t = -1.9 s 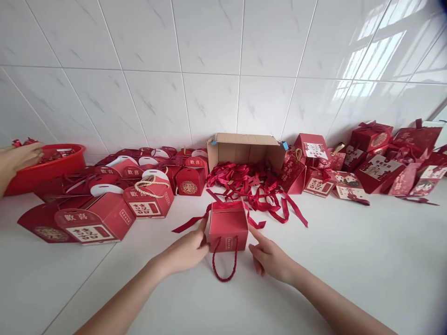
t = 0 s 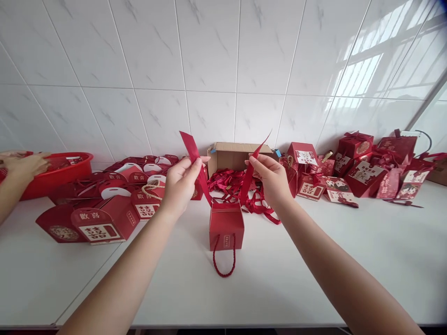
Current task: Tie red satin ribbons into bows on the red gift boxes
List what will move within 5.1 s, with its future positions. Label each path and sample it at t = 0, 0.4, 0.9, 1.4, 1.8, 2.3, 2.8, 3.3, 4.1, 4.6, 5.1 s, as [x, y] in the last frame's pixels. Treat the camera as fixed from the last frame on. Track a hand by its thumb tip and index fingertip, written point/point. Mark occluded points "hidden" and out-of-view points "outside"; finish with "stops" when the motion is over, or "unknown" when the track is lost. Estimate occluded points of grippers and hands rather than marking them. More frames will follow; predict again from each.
red gift box with red cord handle: [226, 227] [226, 227] [226, 227] [229, 228] [234, 238] [233, 238] [233, 238] [233, 238] [224, 241] stops
red satin ribbon: [226, 204] [228, 203] [229, 203] [229, 204] [234, 211] [233, 176] [229, 189] [229, 196] [224, 225] stops
left hand: [202, 159]/[209, 156] [206, 157]/[212, 154] [207, 155]/[206, 153] [209, 151]/[208, 150] [211, 157]/[209, 156] [237, 179]/[219, 151] [224, 181]/[225, 173] [206, 186]/[206, 175] [212, 223]/[208, 218] [218, 226]/[213, 219] [218, 226]/[212, 232]
right hand: [252, 158]/[250, 159] [250, 153]/[251, 157] [252, 154]/[250, 157] [252, 153]/[250, 156] [257, 156]/[255, 160] [241, 179]/[237, 187] [244, 190]/[230, 195] [266, 188]/[264, 197] [239, 235]/[238, 208] [229, 236]/[225, 213] [242, 226]/[240, 217]

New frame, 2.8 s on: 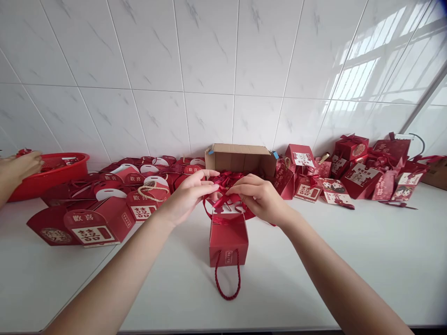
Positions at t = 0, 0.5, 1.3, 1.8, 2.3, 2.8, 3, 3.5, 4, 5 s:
red satin ribbon: [225, 191] [226, 198] [220, 227] [220, 227] [223, 227] [225, 228] [226, 229] [231, 225] [234, 221] [218, 222]
left hand: [220, 183]/[221, 175] [202, 188]/[203, 177] [209, 225]/[204, 220] [214, 228]/[210, 221] [215, 228]/[208, 234] [213, 224]/[209, 233] [212, 225]/[203, 234] [218, 222]/[210, 218] [227, 218]/[221, 214] [217, 218]/[215, 228]
right hand: [240, 192]/[226, 197] [262, 190]/[261, 199] [235, 238]/[235, 210] [225, 238]/[221, 215] [238, 229]/[237, 219] [243, 224]/[249, 233] [245, 226]/[255, 232] [258, 215]/[259, 222] [235, 225]/[234, 225] [227, 225]/[223, 228]

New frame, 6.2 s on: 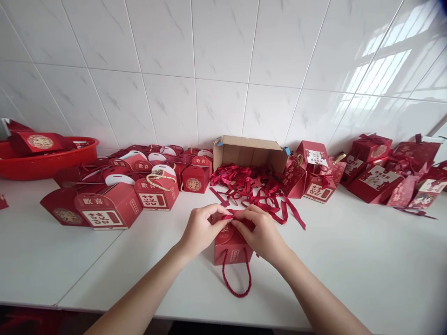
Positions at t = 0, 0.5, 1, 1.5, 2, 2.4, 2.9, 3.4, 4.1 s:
red satin ribbon: [231, 217] [231, 215] [238, 222] [237, 231] [237, 231] [238, 231] [237, 240] [233, 238] [234, 238]
left hand: [229, 218]/[229, 219] [231, 213]/[227, 210] [232, 220]/[233, 220] [231, 223]/[234, 225] [231, 222]/[233, 225] [229, 223]/[234, 226] [227, 221]/[233, 226] [229, 221]/[234, 221] [233, 226]/[229, 228]
right hand: [236, 221]/[233, 221] [233, 215]/[232, 228] [241, 216]/[238, 225] [246, 212]/[244, 203] [254, 231]/[244, 211] [240, 213]/[234, 207] [249, 223]/[231, 231] [249, 231]/[231, 239] [245, 229]/[231, 239]

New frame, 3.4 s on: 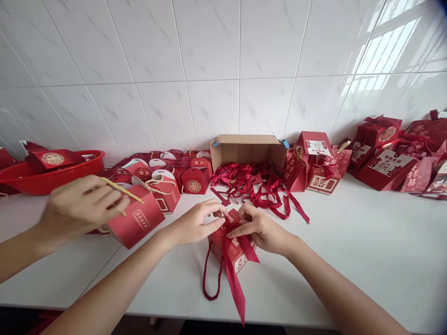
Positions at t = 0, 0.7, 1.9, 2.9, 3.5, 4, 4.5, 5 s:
red gift box with red cord handle: [231, 246] [231, 246] [235, 250] [235, 250] [234, 253] [232, 253] [319, 230] [349, 174]
red satin ribbon: [229, 237] [229, 237] [237, 226] [238, 227] [237, 230] [236, 230] [320, 204] [366, 173]
left hand: [223, 221]/[229, 220] [229, 225]/[224, 227] [238, 224]/[225, 225] [238, 225]/[225, 226] [237, 232]/[223, 227] [237, 229]/[228, 226] [225, 209]/[224, 209] [212, 206]/[207, 200]
right hand: [246, 229]/[227, 239] [241, 227]/[226, 239] [246, 216]/[252, 213] [246, 221]/[256, 227] [250, 218]/[263, 222] [258, 248]/[240, 206] [306, 237]/[309, 204] [293, 223]/[301, 206]

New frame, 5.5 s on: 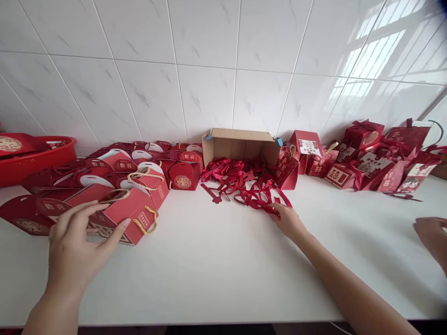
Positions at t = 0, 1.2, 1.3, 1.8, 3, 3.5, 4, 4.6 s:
red gift box with gold cord handle: [124, 217] [206, 219] [211, 219] [210, 214] [210, 219] stops
red satin ribbon: [270, 208] [278, 196] [270, 197] [266, 204] [253, 217] [254, 217] [249, 214] [249, 215]
right hand: [272, 213]/[266, 209] [298, 142]/[294, 149] [278, 154]/[280, 165] [246, 173]/[259, 188] [245, 206]/[246, 212] [243, 203]/[261, 204] [237, 201]/[258, 202] [236, 203]/[261, 203]

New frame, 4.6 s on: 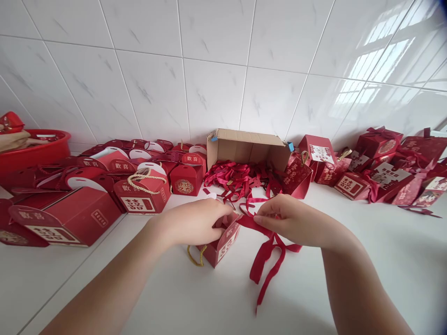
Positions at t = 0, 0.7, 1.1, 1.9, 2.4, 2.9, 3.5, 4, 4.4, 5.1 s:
red satin ribbon: [270, 237] [272, 240] [272, 243] [267, 245] [244, 238] [258, 212] [242, 237] [242, 239] stops
left hand: [223, 233]/[228, 236] [226, 227]/[235, 234] [229, 224]/[242, 223] [233, 222]/[236, 229] [216, 172]/[222, 176] unknown
right hand: [253, 222]/[283, 223] [257, 227]/[282, 226] [258, 231]/[280, 225] [255, 231]/[279, 228] [236, 205]/[232, 200] [337, 161]/[323, 188] [225, 203]/[227, 222] [226, 207]/[228, 225] [227, 204]/[226, 222] [225, 208]/[227, 226]

